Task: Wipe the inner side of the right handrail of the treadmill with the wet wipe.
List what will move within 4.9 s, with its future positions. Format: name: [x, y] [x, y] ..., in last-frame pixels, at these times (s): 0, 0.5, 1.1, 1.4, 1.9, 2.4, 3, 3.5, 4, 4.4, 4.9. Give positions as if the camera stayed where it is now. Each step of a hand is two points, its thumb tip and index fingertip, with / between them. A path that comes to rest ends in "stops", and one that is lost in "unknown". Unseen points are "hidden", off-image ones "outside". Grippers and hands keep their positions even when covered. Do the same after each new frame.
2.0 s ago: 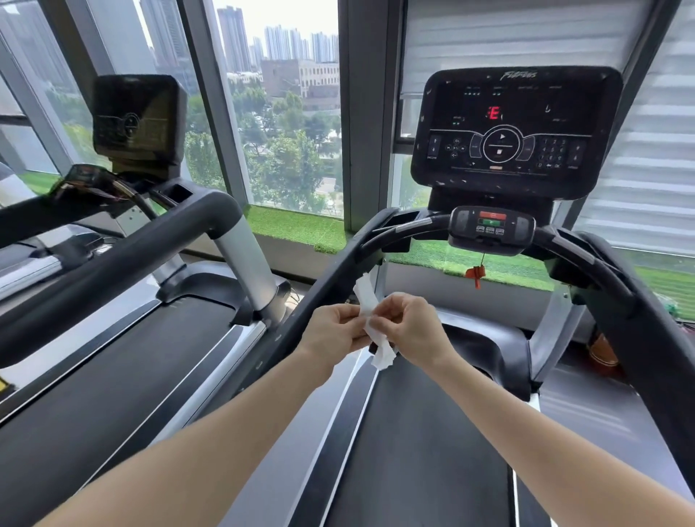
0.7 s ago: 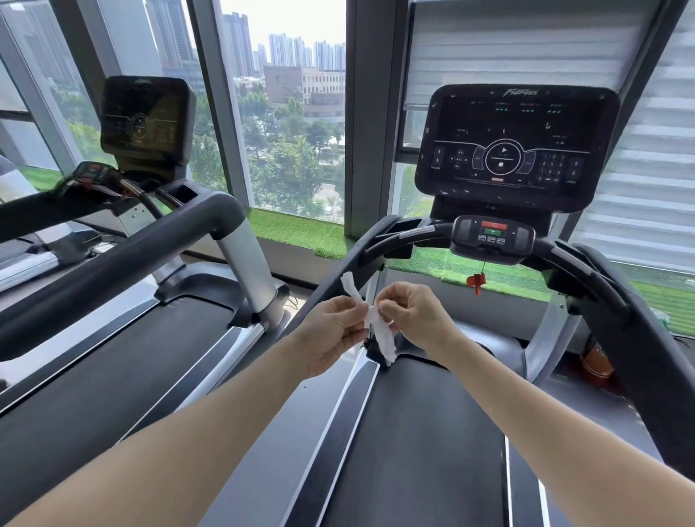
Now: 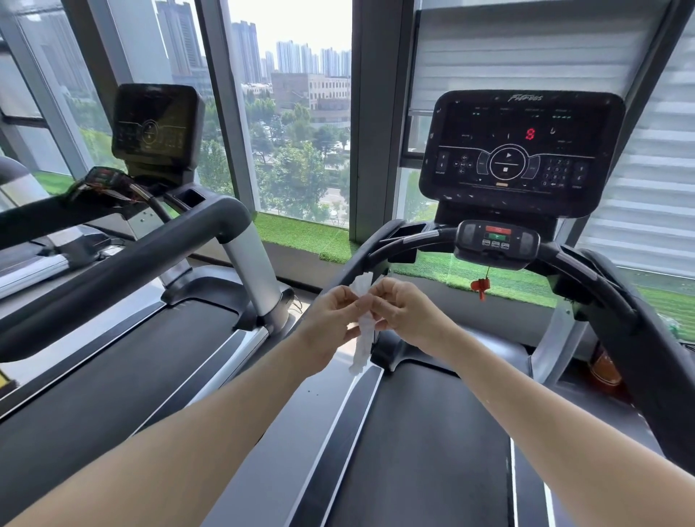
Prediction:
white wet wipe: [364, 324] [367, 307] [382, 321] [379, 320] [372, 324] [371, 328] [376, 328] [365, 316] [365, 316] [369, 316] [355, 312]
left hand: [373, 297]/[372, 301] [369, 307]/[361, 307] [381, 298]/[381, 299] [371, 296]/[374, 296] [365, 298]/[370, 297] [376, 303]/[373, 301] [372, 306]/[371, 302] [340, 308]/[343, 305] [354, 301]/[357, 302] [361, 305]/[357, 305] [335, 296]/[329, 300]
right hand: [362, 299]/[363, 303] [374, 273]/[376, 293] [378, 288]/[380, 295] [379, 301]/[380, 300] [380, 301]/[373, 306] [377, 301]/[375, 310] [383, 304]/[387, 317] [392, 302]/[393, 313] [386, 299]/[385, 304] [370, 306]/[372, 312] [363, 308]/[369, 302]

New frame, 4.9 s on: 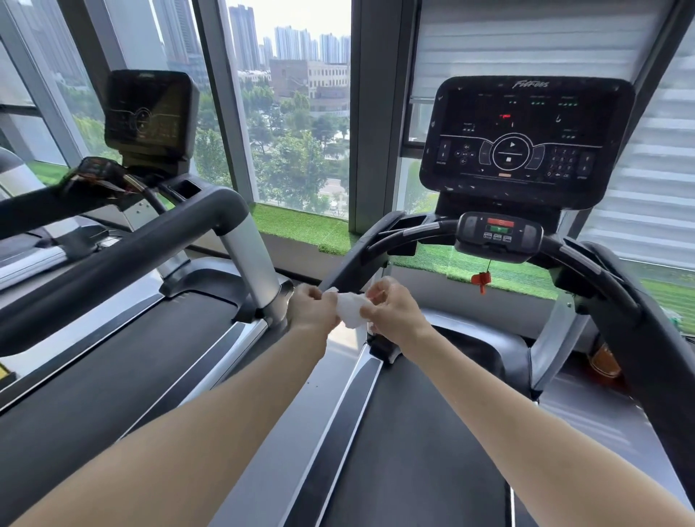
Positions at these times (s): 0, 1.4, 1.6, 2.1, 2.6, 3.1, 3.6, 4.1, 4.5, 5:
white wet wipe: [351, 309] [403, 325] [409, 331] [369, 328] [383, 338] [377, 364] [331, 371] [319, 355] [325, 357] [334, 361]
left hand: [331, 292]/[325, 296] [401, 343]/[380, 322] [397, 387]/[400, 333] [350, 282]/[360, 278] [329, 277]/[362, 316] [366, 334]/[363, 328] [344, 335]/[336, 346] [316, 322]/[317, 331] [319, 337]/[320, 334] [306, 355]/[310, 347]
right hand: [360, 305]/[366, 299] [437, 290]/[424, 304] [440, 294]/[425, 307] [418, 353]/[412, 349] [372, 313]/[369, 313] [391, 320]/[405, 318] [351, 346]/[354, 322] [319, 363]/[327, 362] [328, 356]/[320, 356] [338, 359]/[343, 363]

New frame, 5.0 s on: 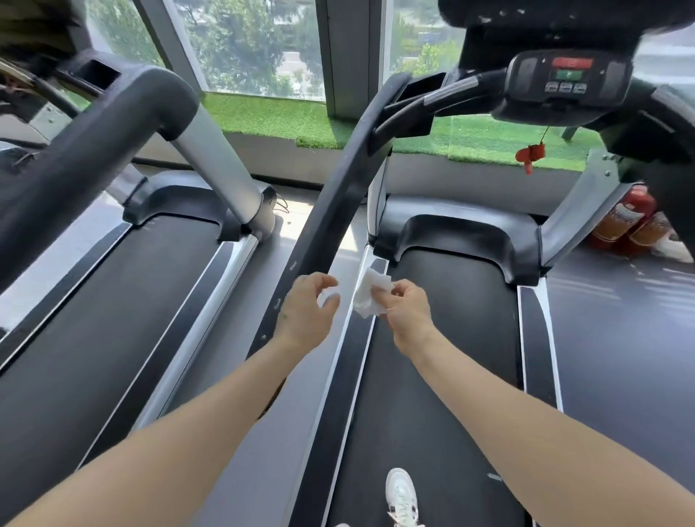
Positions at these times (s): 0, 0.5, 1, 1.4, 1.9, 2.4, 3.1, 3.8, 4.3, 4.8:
white wet wipe: [369, 293] [341, 270] [317, 287] [341, 233] [319, 267] [293, 342] [309, 323] [299, 317] [309, 344] [299, 343]
left hand: [334, 293]/[336, 280] [299, 285]/[304, 262] [300, 285]/[305, 264] [308, 264]/[314, 246] [285, 303]/[292, 284] [267, 363]/[272, 336] [277, 339]/[276, 319] [269, 345]/[274, 326] [255, 364]/[262, 344] [253, 364]/[262, 343]
right hand: [374, 289]/[382, 294] [350, 263]/[342, 260] [319, 286]/[314, 279] [341, 248]/[342, 229] [319, 282]/[322, 256] [293, 346]/[291, 326] [318, 322]/[312, 317] [300, 317]/[295, 315] [307, 342]/[305, 341] [299, 340]/[294, 339]

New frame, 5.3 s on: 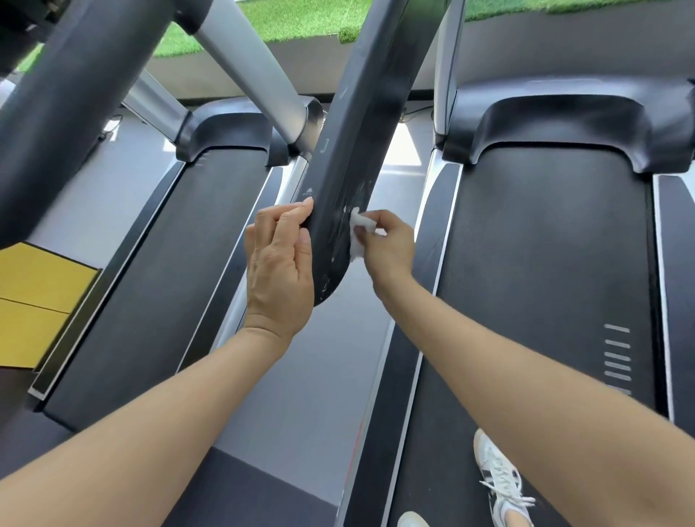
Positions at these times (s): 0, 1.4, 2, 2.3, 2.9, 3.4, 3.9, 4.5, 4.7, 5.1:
white wet wipe: [359, 230] [343, 226] [357, 223] [341, 256] [359, 208] [352, 234] [369, 198] [341, 284] [327, 297] [336, 282]
right hand: [363, 226]/[353, 224] [345, 210]/[337, 223] [362, 211]/[353, 220] [341, 249]/[335, 260] [366, 201]/[359, 204] [364, 231]/[355, 240] [385, 200]/[370, 198] [349, 280]/[336, 277] [336, 293]/[324, 294] [345, 275]/[333, 280]

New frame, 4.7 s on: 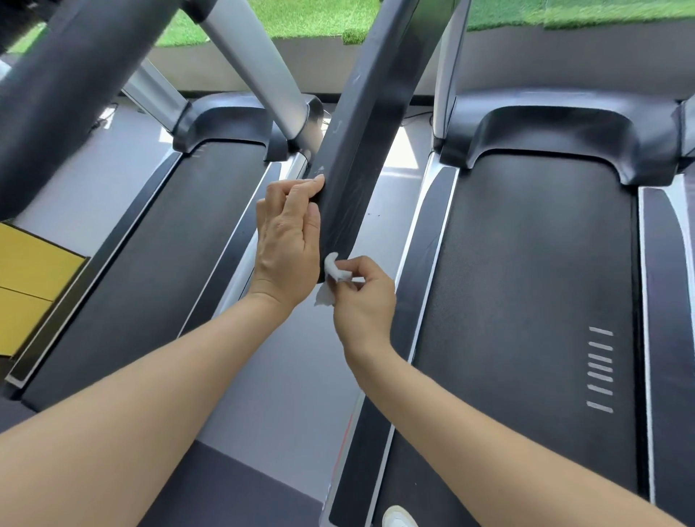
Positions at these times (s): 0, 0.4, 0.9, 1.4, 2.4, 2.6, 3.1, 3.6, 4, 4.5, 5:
white wet wipe: [332, 276] [342, 262] [333, 294] [376, 177] [370, 276] [371, 251] [389, 197] [338, 243] [354, 245] [330, 243] [320, 261]
left hand: [306, 201]/[318, 178] [306, 201]/[320, 178] [306, 200]/[321, 178] [305, 202]/[322, 178] [361, 263]/[359, 249] [350, 239]/[348, 243] [345, 230]/[349, 210] [282, 268]/[291, 240] [280, 276]/[290, 247] [267, 281]/[289, 248] [263, 298]/[292, 245]
right hand: [341, 272]/[330, 272] [350, 256]/[340, 258] [334, 297]/[321, 289] [372, 177]/[373, 166] [362, 263]/[373, 262] [378, 250]/[386, 243] [387, 195]/[387, 203] [339, 243]/[335, 246] [358, 237]/[354, 244] [332, 238]/[330, 245] [322, 254]/[316, 260]

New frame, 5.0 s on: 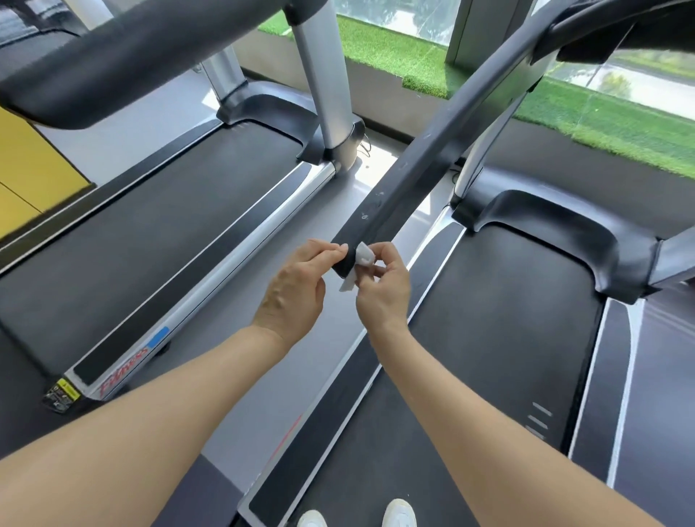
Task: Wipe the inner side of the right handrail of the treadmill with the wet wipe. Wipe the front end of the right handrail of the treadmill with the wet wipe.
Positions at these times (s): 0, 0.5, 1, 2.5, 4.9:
white wet wipe: [359, 263] [350, 271] [434, 133] outside outside
left hand: [303, 276]/[340, 243] [304, 269]/[340, 250] [425, 119]/[428, 129] outside outside
right hand: [361, 258]/[357, 261] [351, 263]/[347, 268] [437, 138]/[443, 117] outside outside

